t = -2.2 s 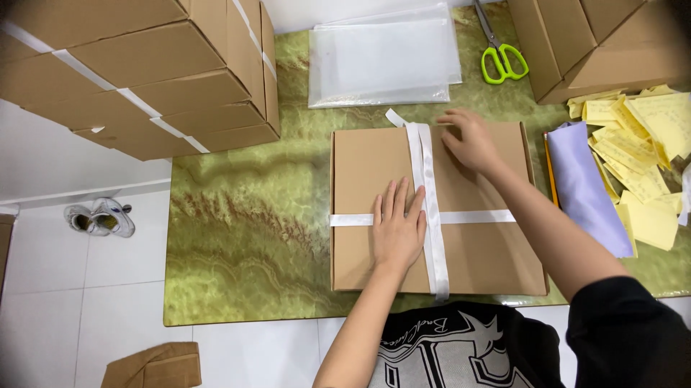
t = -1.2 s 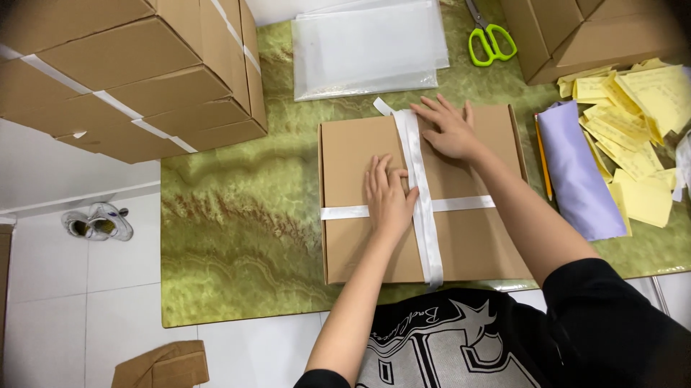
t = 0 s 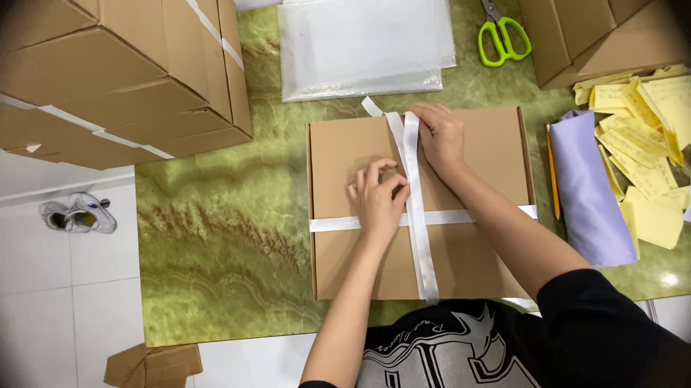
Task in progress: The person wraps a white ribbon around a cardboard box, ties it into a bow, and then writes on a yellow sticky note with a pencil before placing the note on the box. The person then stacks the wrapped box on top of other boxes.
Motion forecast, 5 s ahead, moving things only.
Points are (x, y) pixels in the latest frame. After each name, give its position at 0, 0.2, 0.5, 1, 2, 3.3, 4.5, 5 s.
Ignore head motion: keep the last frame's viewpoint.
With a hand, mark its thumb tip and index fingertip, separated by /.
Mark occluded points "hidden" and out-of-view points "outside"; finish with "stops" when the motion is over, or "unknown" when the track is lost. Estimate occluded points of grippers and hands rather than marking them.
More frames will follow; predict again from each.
left hand: (407, 190)/(404, 189) (407, 184)/(404, 181) (407, 183)/(403, 180) (406, 184)/(397, 181) (407, 185)/(394, 165) (421, 229)/(424, 205) (424, 244)/(420, 235) (419, 243)/(417, 227)
right hand: (418, 116)/(405, 113) (416, 111)/(403, 109) (416, 116)/(408, 112) (409, 186)/(404, 187) (441, 148)/(437, 155) (418, 190)/(424, 171) (418, 188)/(431, 151) (421, 208)/(433, 159)

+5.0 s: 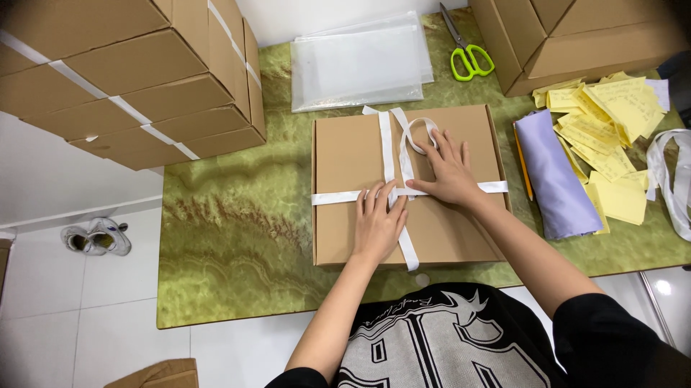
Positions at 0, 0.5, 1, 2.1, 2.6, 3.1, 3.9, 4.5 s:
white satin ribbon: (399, 190) (403, 187) (407, 197) (405, 192) (408, 192) (409, 196) (402, 203) (409, 211)
left hand: (405, 211)/(404, 198) (411, 199)/(410, 200) (413, 231)/(417, 218) (408, 240)/(397, 214) (408, 235)/(395, 214) (407, 216)/(399, 217) (394, 193)/(397, 192) (415, 231)/(424, 228)
right hand: (407, 184)/(415, 144) (420, 178)/(421, 146) (427, 222)/(423, 218) (424, 245)/(432, 248) (428, 253)/(434, 254) (415, 214)/(416, 198) (409, 200)/(402, 195) (398, 180)/(387, 179)

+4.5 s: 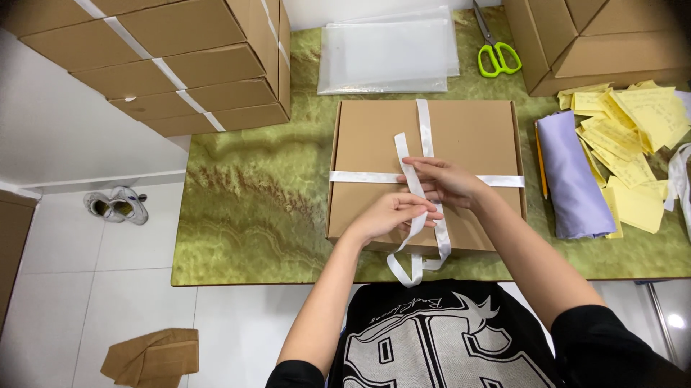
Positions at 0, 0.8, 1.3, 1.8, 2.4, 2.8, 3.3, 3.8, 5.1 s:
white satin ribbon: (423, 192) (432, 193) (428, 188) (423, 179) (418, 168) (421, 172) (422, 178) (423, 176) (421, 172)
left hand: (427, 209)/(436, 208) (384, 171)/(395, 169) (410, 167)/(406, 154) (418, 126)/(410, 118) (414, 109)/(412, 115) (422, 111)/(408, 105) (441, 205)/(423, 192) (436, 197)/(430, 198) (430, 185)/(427, 188)
right hand: (415, 163)/(404, 162) (445, 197)/(425, 204) (425, 185)/(411, 186) (416, 146)/(422, 141) (418, 91)/(420, 93) (413, 136)/(414, 136) (414, 135)/(416, 138) (415, 132)/(418, 136) (417, 119)/(420, 128)

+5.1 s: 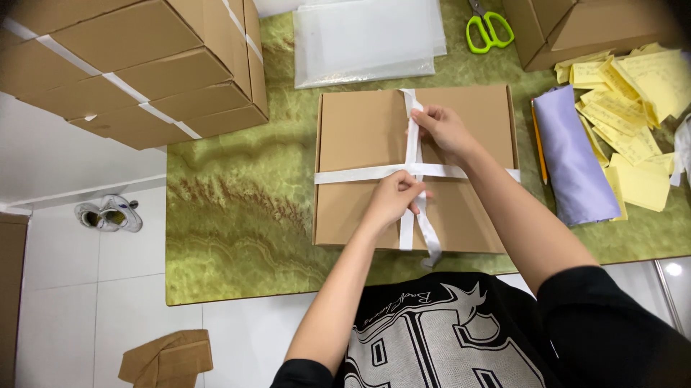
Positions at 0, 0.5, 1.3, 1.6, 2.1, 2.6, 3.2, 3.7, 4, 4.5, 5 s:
flat brown cardboard box: (416, 167) (418, 177) (435, 183) (430, 183) (418, 187) (410, 202) stops
white satin ribbon: (413, 171) (413, 181) (436, 193) (432, 195) (413, 197) (403, 211) stops
left hand: (423, 186)/(421, 188) (401, 183)/(399, 186) (414, 197)/(434, 198) (409, 198)/(431, 198) (400, 195)/(403, 183) (383, 223)/(382, 222) (402, 179)/(403, 191) (407, 208)/(411, 207) (405, 211)/(411, 203) (410, 212)/(412, 201) (413, 211)/(408, 196)
right hand: (405, 114)/(409, 124) (434, 149)/(439, 157) (521, 153)/(556, 117) (449, 188)/(453, 184) (453, 216)/(453, 221) (450, 216)/(462, 228) (420, 197)/(427, 217) (420, 208)/(419, 218) (412, 216)/(403, 216) (409, 217)/(395, 212) (415, 219)/(419, 206)

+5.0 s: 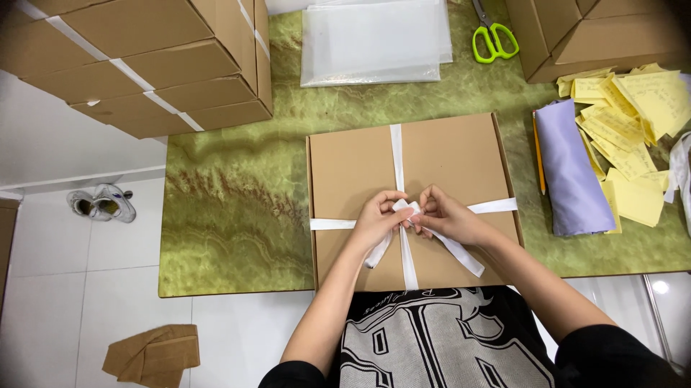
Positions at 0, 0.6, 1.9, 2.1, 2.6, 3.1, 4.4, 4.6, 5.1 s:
left hand: (413, 211)/(409, 196) (410, 223)/(421, 218) (373, 223)/(372, 221) (373, 214)/(369, 222) (394, 235)/(391, 231) (385, 193)/(390, 189) (382, 197)/(385, 187) (375, 217)/(375, 197) (384, 224)/(384, 215)
right hand: (415, 220)/(419, 207) (427, 211)/(429, 195) (462, 197)/(461, 196) (458, 188)/(455, 186) (444, 179)/(438, 168) (422, 236)/(426, 222) (448, 183)/(442, 168) (442, 182)/(437, 163) (421, 229)/(430, 231)

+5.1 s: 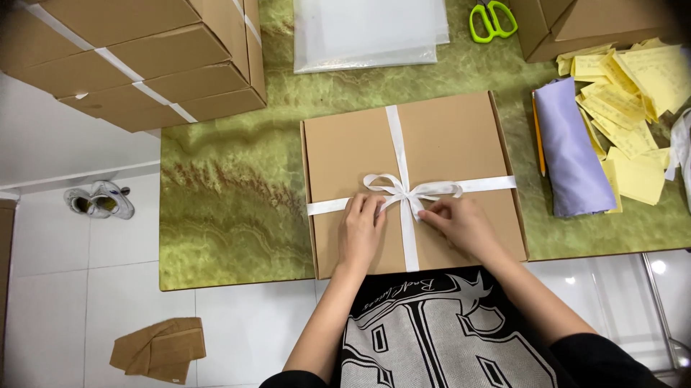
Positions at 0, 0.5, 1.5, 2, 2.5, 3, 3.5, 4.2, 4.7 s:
left hand: (382, 213)/(382, 204) (373, 218)/(376, 211) (362, 237)/(364, 235) (380, 198)/(374, 190) (358, 203)/(354, 208) (404, 200)/(398, 187) (404, 194)/(401, 194) (390, 170)/(390, 171) (402, 154)/(395, 157)
right hand: (420, 217)/(429, 219) (436, 218)/(441, 219) (453, 226)/(456, 224) (436, 199)/(438, 193) (456, 187)/(455, 183) (443, 185)/(444, 182) (424, 187)/(419, 165) (430, 218)/(432, 216) (429, 232)/(428, 231)

